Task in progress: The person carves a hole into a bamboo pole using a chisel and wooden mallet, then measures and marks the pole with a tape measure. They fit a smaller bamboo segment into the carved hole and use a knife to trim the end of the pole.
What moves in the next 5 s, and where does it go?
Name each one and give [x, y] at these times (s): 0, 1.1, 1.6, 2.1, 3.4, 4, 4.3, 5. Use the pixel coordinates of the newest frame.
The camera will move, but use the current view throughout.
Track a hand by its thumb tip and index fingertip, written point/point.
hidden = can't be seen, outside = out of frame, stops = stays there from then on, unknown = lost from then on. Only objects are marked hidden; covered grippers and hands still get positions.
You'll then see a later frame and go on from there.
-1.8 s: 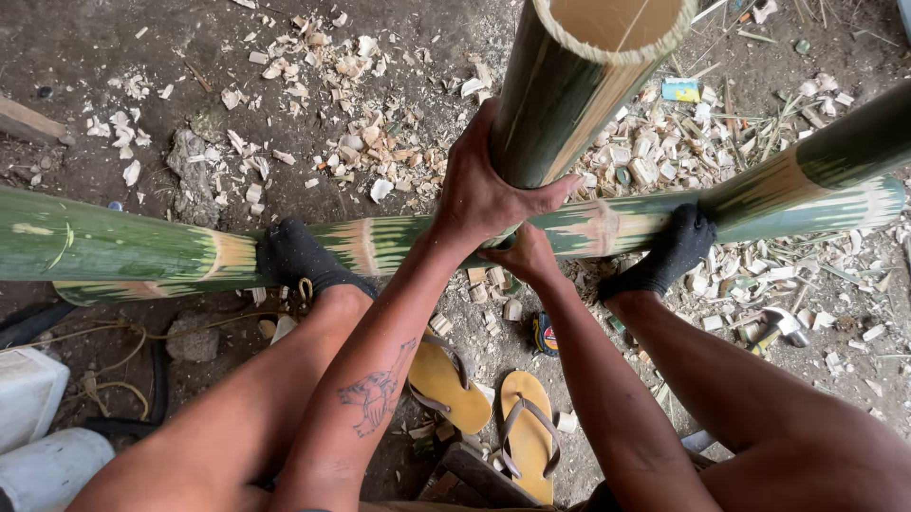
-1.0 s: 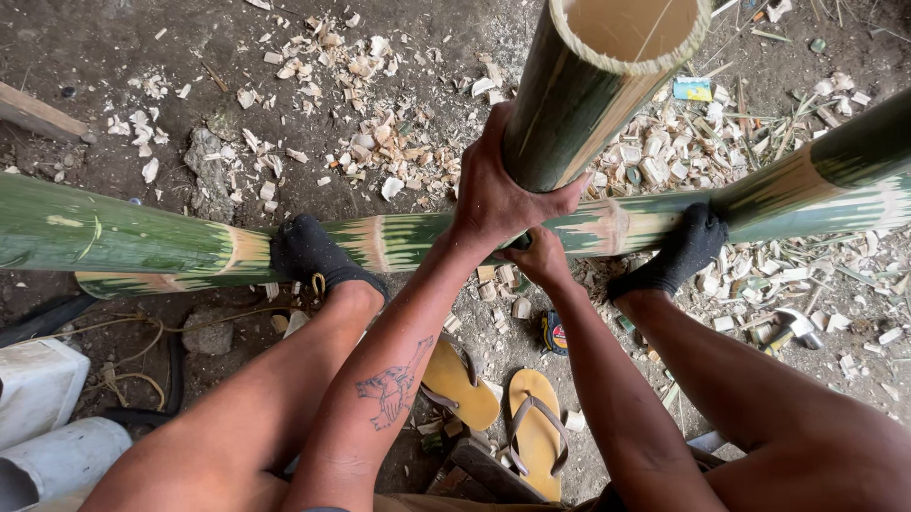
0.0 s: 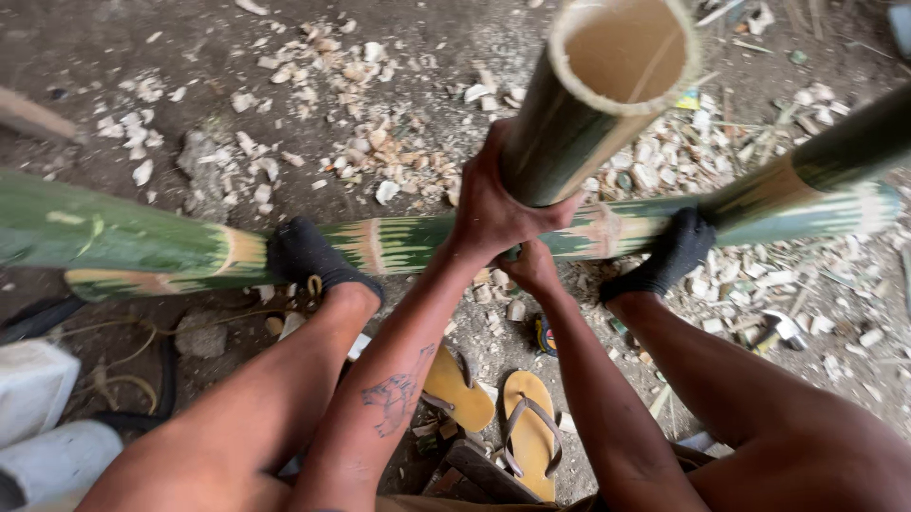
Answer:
short green bamboo segment: [572, 139] [572, 124] [559, 125] [580, 137] [554, 163] [439, 171] [435, 165] [432, 156]
left hand: [576, 197]/[534, 124] [575, 194]/[531, 119] [565, 195]/[520, 125] [575, 203]/[527, 135] [542, 221]/[502, 144] [505, 171]/[502, 139] [502, 165]/[493, 126] [514, 159]/[489, 100]
right hand: [490, 260]/[506, 237] [506, 260]/[516, 241] [508, 262]/[514, 232] [502, 262]/[519, 242] [524, 217]/[520, 219] [447, 176]/[446, 188] [426, 193]/[425, 200] [448, 209]/[445, 218]

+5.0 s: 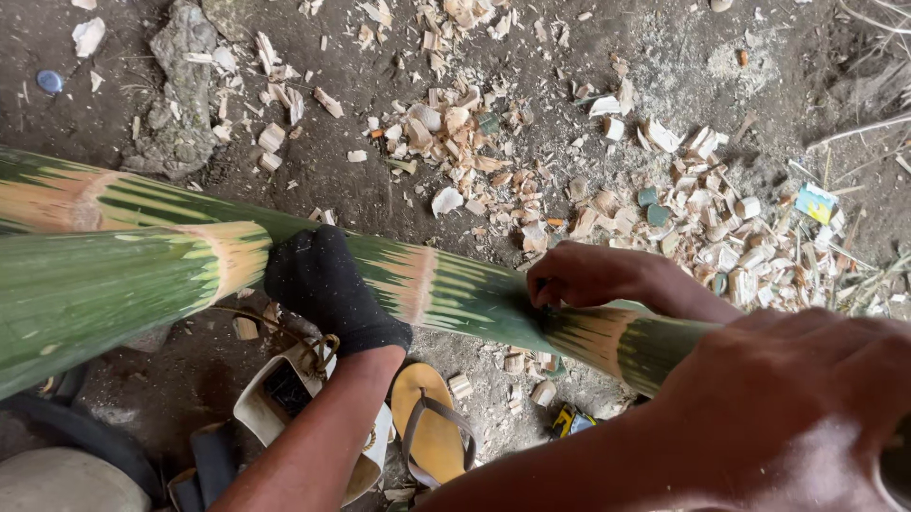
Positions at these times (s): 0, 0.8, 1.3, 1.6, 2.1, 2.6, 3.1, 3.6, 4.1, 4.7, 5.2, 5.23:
short green bamboo segment: [666, 356] outside outside outside outside [880, 323] [829, 409] [843, 388] [849, 397] [802, 434] stops
left hand: outside/[905, 369] outside outside/[906, 315] outside/[904, 303] outside/[897, 314] [894, 422]/[862, 332] [874, 461]/[857, 356] [868, 460]/[850, 357] [869, 462]/[848, 370] [840, 476]/[834, 370] [783, 486]/[772, 365] [781, 484]/[769, 366]
right hand: [551, 290]/[545, 300] [566, 298]/[561, 294] [582, 285]/[577, 277] [568, 290]/[560, 281] [620, 326]/[611, 317] [640, 325]/[631, 320] [636, 326]/[629, 320] [535, 367]/[530, 358] [498, 356]/[497, 344] [533, 366]/[529, 355] [570, 346]/[558, 339] [567, 342]/[553, 334]

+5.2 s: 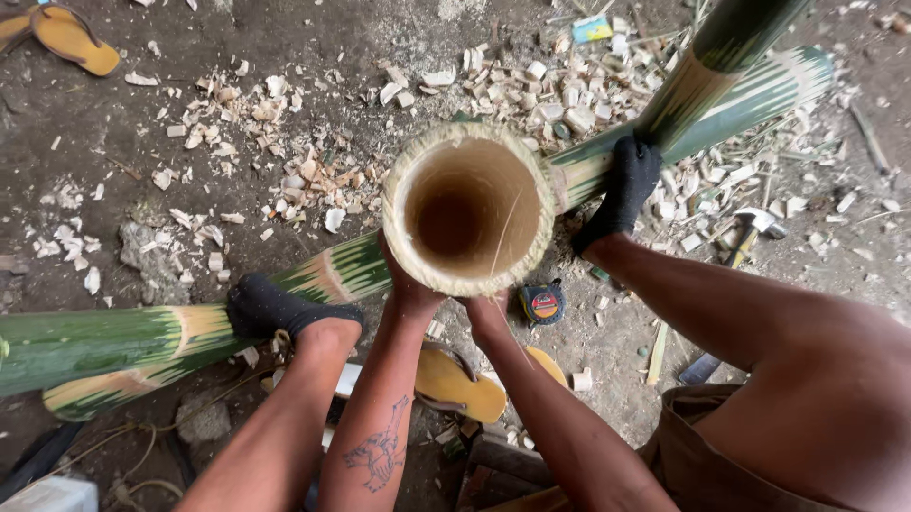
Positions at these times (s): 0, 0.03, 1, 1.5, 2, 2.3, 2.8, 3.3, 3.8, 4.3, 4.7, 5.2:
short green bamboo segment: [467, 213] [472, 213] [454, 303] [446, 311] [428, 272] [425, 242] [408, 205] [312, 126] [426, 161] [455, 177] [441, 178] [451, 188]
long bamboo pole with two legs: [373, 262] [373, 262] [373, 262] [373, 262] [373, 262] [373, 262] [373, 262] [373, 262] [373, 262] [430, 242] [428, 234] [422, 203]
left hand: [491, 254]/[415, 177] [492, 254]/[417, 178] [484, 234]/[416, 170] [482, 230]/[421, 170] [482, 229]/[424, 174] [477, 233]/[423, 180] [468, 210]/[417, 155] [265, 58]/[261, 60] [420, 224]/[402, 214] [416, 286]/[402, 215] [416, 282]/[391, 213] [403, 246]/[378, 197]
right hand: [459, 267]/[454, 268] [454, 265]/[448, 266] [457, 260]/[457, 260] [444, 299]/[445, 299] [462, 260]/[462, 262] [481, 218]/[475, 226] [479, 258]/[475, 253] [454, 240]/[480, 177] [447, 251]/[467, 234] [472, 257]/[495, 240] [461, 256]/[481, 236] [466, 271]/[493, 268]

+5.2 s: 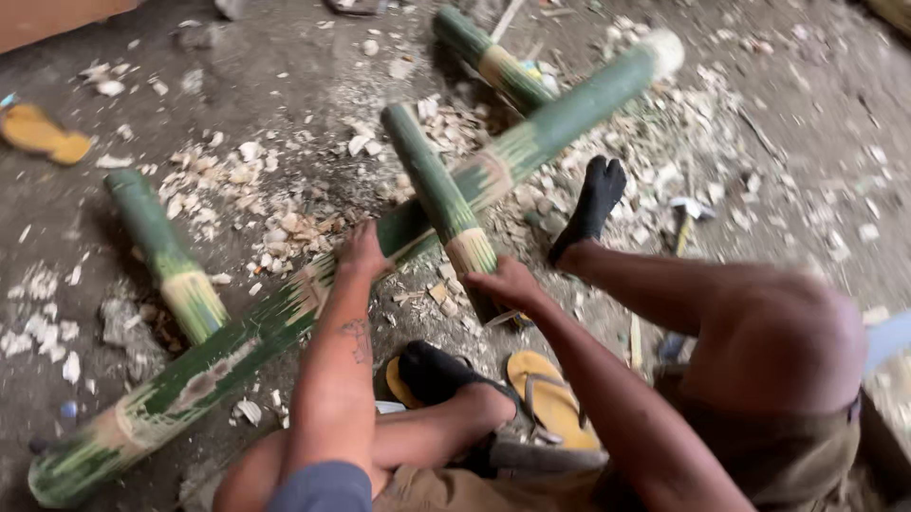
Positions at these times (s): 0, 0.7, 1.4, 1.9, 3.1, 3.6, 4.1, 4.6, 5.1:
short green bamboo segment: [444, 206] [542, 168] outside outside outside outside outside outside outside
long bamboo pole with two legs: [403, 230] outside stops
left hand: [395, 266]/[368, 222] [583, 226]/[557, 204] outside outside outside outside outside outside outside
right hand: [464, 279]/[484, 278] [633, 297]/[625, 287] outside outside outside outside outside outside outside

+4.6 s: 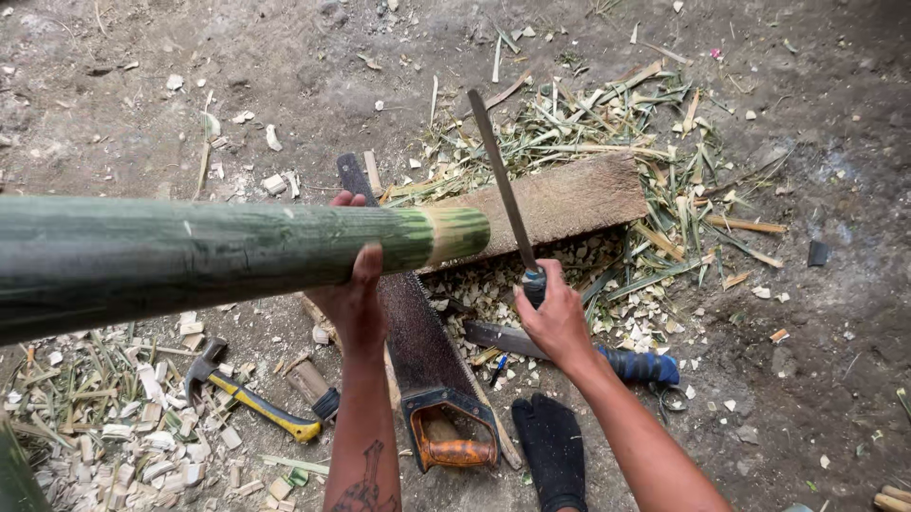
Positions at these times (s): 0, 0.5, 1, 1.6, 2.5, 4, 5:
short green bamboo segment: [249, 253] [254, 288] [255, 288] [257, 292] [242, 274] [250, 294] [255, 295]
machete with dark handle: [508, 196] [492, 129] [483, 136] [476, 179] [481, 169] [463, 170] [483, 141]
left hand: [371, 244]/[304, 207] [375, 249]/[299, 230] [379, 253]/[304, 219] [388, 262]/[328, 219] [372, 243]/[284, 222] [400, 263]/[332, 217] [380, 267]/[296, 235]
right hand: [523, 292]/[536, 273] [504, 266]/[519, 254] [505, 266]/[516, 260] [504, 271]/[511, 250] [506, 278]/[522, 269] [502, 264]/[509, 255] [507, 263]/[513, 262]

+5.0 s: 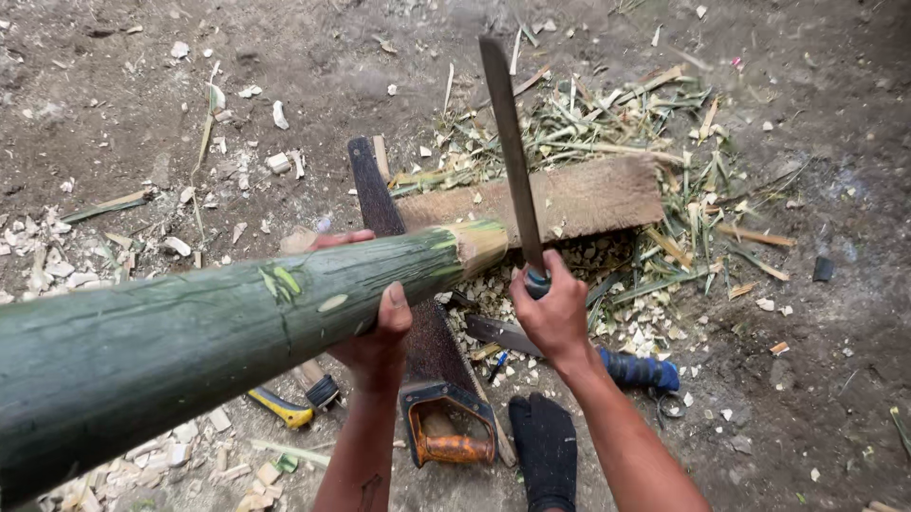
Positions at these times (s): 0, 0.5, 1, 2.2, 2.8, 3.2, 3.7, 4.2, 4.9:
short green bamboo segment: [270, 316] [273, 321] [256, 265] [273, 292] [286, 306] [305, 308] [271, 265] [259, 298] [263, 306]
machete with dark handle: [514, 164] [509, 148] [497, 198] [535, 166] [506, 184] [511, 184] [513, 203] [508, 195] [541, 147]
left hand: [400, 289]/[314, 253] [406, 295]/[330, 249] [397, 255]/[306, 237] [396, 266]/[319, 229] [420, 279]/[334, 229] [432, 283]/[349, 229] [396, 266]/[310, 226] [382, 270]/[302, 238] [387, 278]/[304, 237]

